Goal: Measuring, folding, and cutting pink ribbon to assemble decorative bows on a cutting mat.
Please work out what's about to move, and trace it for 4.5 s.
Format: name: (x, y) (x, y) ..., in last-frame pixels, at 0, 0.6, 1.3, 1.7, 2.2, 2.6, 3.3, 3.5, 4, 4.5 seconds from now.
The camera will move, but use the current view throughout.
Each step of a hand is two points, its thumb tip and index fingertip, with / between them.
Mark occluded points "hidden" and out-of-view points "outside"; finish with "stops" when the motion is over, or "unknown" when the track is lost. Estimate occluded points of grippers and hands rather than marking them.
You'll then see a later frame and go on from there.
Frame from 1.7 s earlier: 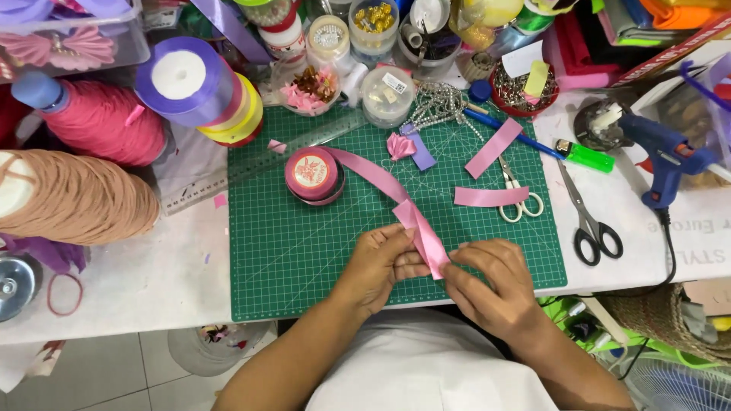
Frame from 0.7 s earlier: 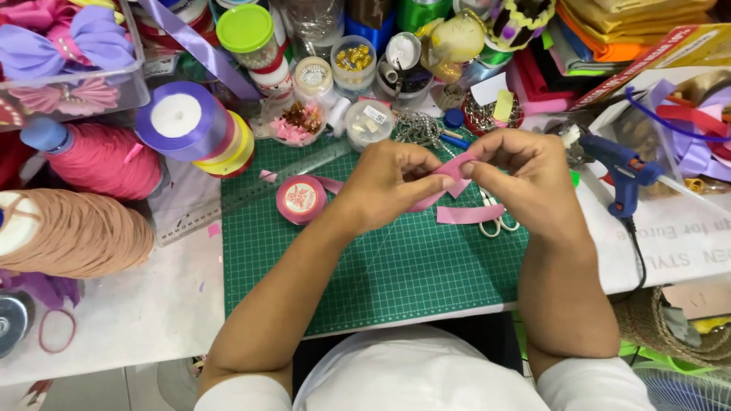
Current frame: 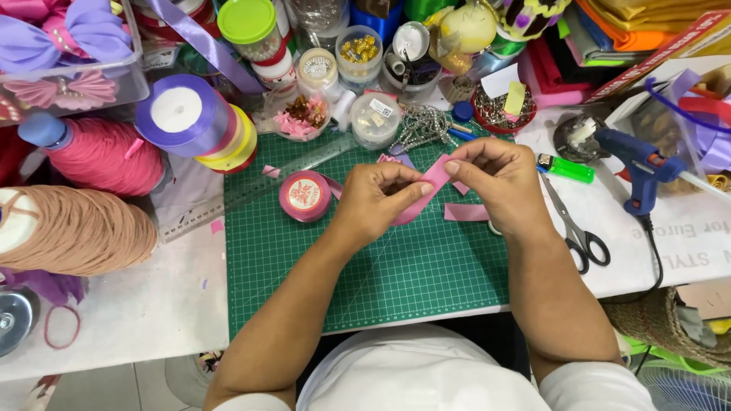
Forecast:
pink ribbon spool: (305, 195) (305, 195) (305, 195) (305, 195) (305, 195) (305, 195) (294, 225) (290, 234) (293, 256) (293, 256)
short pink ribbon strip: (424, 188) (435, 187) (437, 185) (442, 185) (521, 195) (494, 128) (464, 118) (452, 135) (428, 122) (407, 148)
left hand: (429, 189)/(431, 182) (431, 203)/(435, 191) (425, 207)/(430, 152) (426, 216)/(442, 209) (460, 215)/(486, 213) (464, 175)/(485, 177) (445, 162)/(463, 167) (438, 175)/(456, 174) (429, 159)/(443, 144) (424, 172)/(425, 152)
right hand: (443, 166)/(447, 160) (447, 166)/(449, 162) (453, 159)/(456, 157) (455, 158)/(459, 155) (553, 191)/(550, 183) (519, 185)/(499, 184) (319, 233)/(334, 235) (323, 242)/(346, 255) (417, 211)/(421, 218) (413, 180)/(417, 177)

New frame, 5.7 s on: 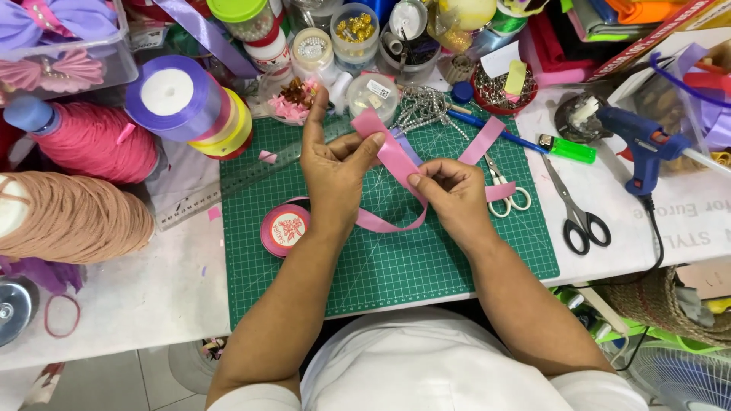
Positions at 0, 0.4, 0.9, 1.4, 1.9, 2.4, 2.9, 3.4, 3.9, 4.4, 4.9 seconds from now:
black-handled scissors: (576, 213) (576, 213) (576, 213) (576, 213) (576, 213) (576, 213) (576, 219) (433, 279) (418, 249) (417, 237) (418, 240)
short pink ribbon strip: (389, 151) (388, 150) (390, 150) (384, 163) (391, 207) (391, 214) (358, 197) (357, 182) stops
left hand: (381, 138)/(319, 93) (379, 137)/(321, 95) (380, 137)/(322, 95) (386, 147)/(357, 87) (403, 222)/(434, 161) (407, 213)/(439, 156) (372, 195)/(388, 131) (377, 171)/(378, 105) (369, 179)/(383, 107) (374, 174)/(388, 104) (376, 176)/(389, 103)
right hand: (408, 176)/(408, 179) (410, 174)/(407, 179) (410, 173)/(407, 178) (413, 185)/(412, 189) (408, 213)/(407, 219) (448, 218)/(448, 203) (585, 247)/(594, 243) (443, 320)/(439, 305) (422, 286)/(412, 273) (418, 271)/(415, 267) (417, 268)/(416, 267)

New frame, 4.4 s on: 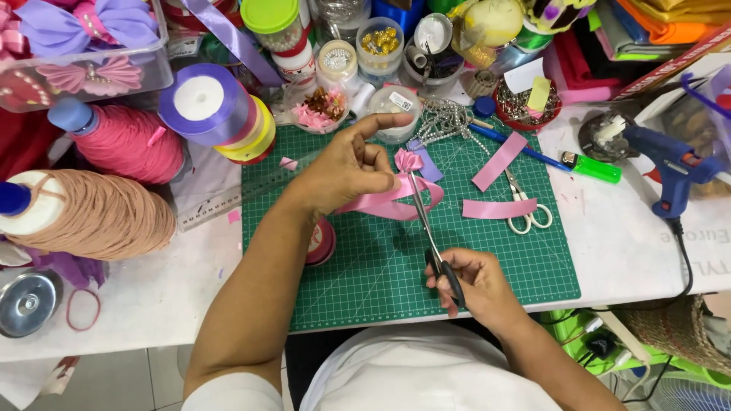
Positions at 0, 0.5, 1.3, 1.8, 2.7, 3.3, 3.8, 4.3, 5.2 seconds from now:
black-handled scissors: (435, 250) (436, 252) (436, 251) (437, 251) (436, 251) (446, 250) (456, 274) (448, 275) (448, 275)
short pink ribbon strip: (377, 195) (378, 195) (378, 195) (378, 194) (379, 195) (381, 183) (479, 195) (457, 177) (457, 177)
left hand: (394, 185)/(412, 116) (397, 187)/(412, 116) (399, 188)/(413, 116) (397, 186)/(413, 117) (396, 187)/(411, 115) (390, 173)/(397, 106) (517, 166)/(504, 134) (385, 169)/(378, 115) (344, 246)/(303, 169)
right hand: (434, 284)/(431, 280) (433, 281)/(431, 280) (433, 279)/(432, 280) (433, 279)/(434, 283) (431, 279)/(436, 283) (445, 276)/(450, 273) (469, 296)/(472, 281) (481, 262)/(478, 255) (343, 209)/(328, 187)

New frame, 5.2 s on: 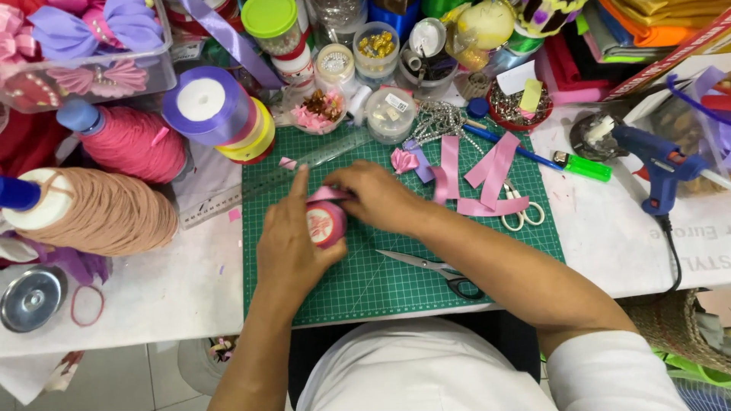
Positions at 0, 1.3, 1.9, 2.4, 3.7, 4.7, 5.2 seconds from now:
pink ribbon spool: (323, 223) (387, 170) (395, 183) (391, 182) (398, 181) (373, 161) (366, 182)
left hand: (341, 241)/(302, 165) (401, 177)/(396, 143) (407, 202)/(401, 172) (407, 195)/(404, 167) (418, 195)/(411, 161) (345, 147)/(357, 134) (340, 170)/(383, 162)
right hand: (341, 205)/(326, 184) (438, 142)/(437, 157) (454, 139)/(460, 145) (502, 113)/(506, 120) (416, 171)/(428, 176) (397, 166)/(397, 149) (386, 195)/(379, 187)

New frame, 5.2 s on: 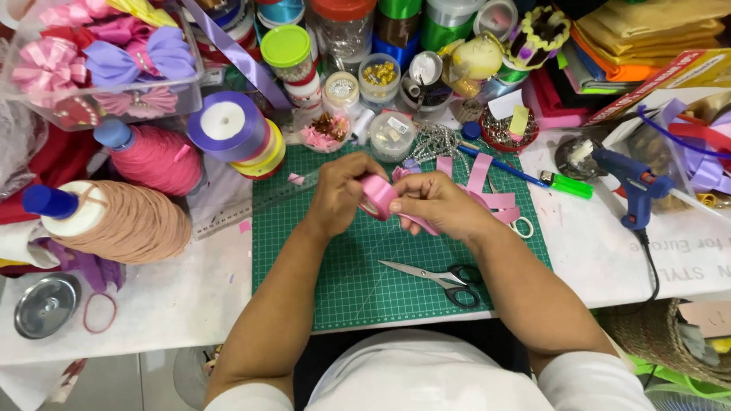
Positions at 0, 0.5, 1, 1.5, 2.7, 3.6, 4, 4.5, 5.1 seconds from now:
pink ribbon spool: (378, 196) (366, 190) (294, 166) (364, 198) (360, 187) (360, 192) (361, 192) (378, 202) (364, 193)
left hand: (352, 186)/(388, 179) (345, 184)/(366, 178) (237, 158)/(294, 157) (322, 188)/(367, 185) (318, 150)/(355, 167) (300, 153)/(351, 172) (308, 156)/(352, 172) (379, 213)/(387, 198) (314, 153)/(356, 171)
right hand: (391, 209)/(384, 201) (392, 197)/(386, 176) (425, 208)/(416, 202) (386, 216)/(391, 193) (379, 203)/(374, 192) (379, 216)/(373, 189) (380, 210)/(375, 190) (373, 215)/(366, 207) (379, 215)/(374, 201)

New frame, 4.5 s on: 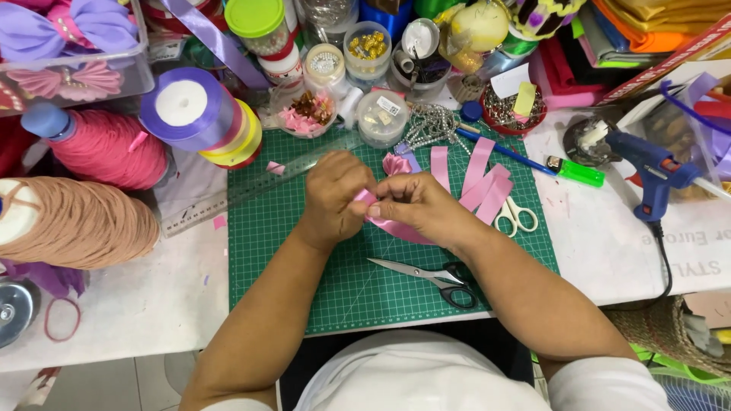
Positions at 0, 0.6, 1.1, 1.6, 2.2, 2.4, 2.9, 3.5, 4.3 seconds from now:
pink ribbon spool: (364, 201) (349, 189) (357, 196) (357, 189) (351, 193) (366, 198) (368, 189) (387, 172) (397, 196)
left hand: (364, 217)/(375, 196) (292, 143)/(341, 164) (316, 182)/(362, 186) (324, 155)/(366, 175) (285, 146)/(343, 171) (363, 189)/(377, 187) (342, 168)/(373, 153) (401, 190)/(390, 141) (394, 186)/(398, 167)
right hand: (360, 216)/(352, 206) (366, 215)/(361, 199) (366, 215)/(361, 200) (370, 209)/(365, 198) (367, 214)/(362, 201) (372, 207)/(367, 196) (379, 202)/(373, 192) (407, 167)/(408, 133) (636, 176)/(646, 183)

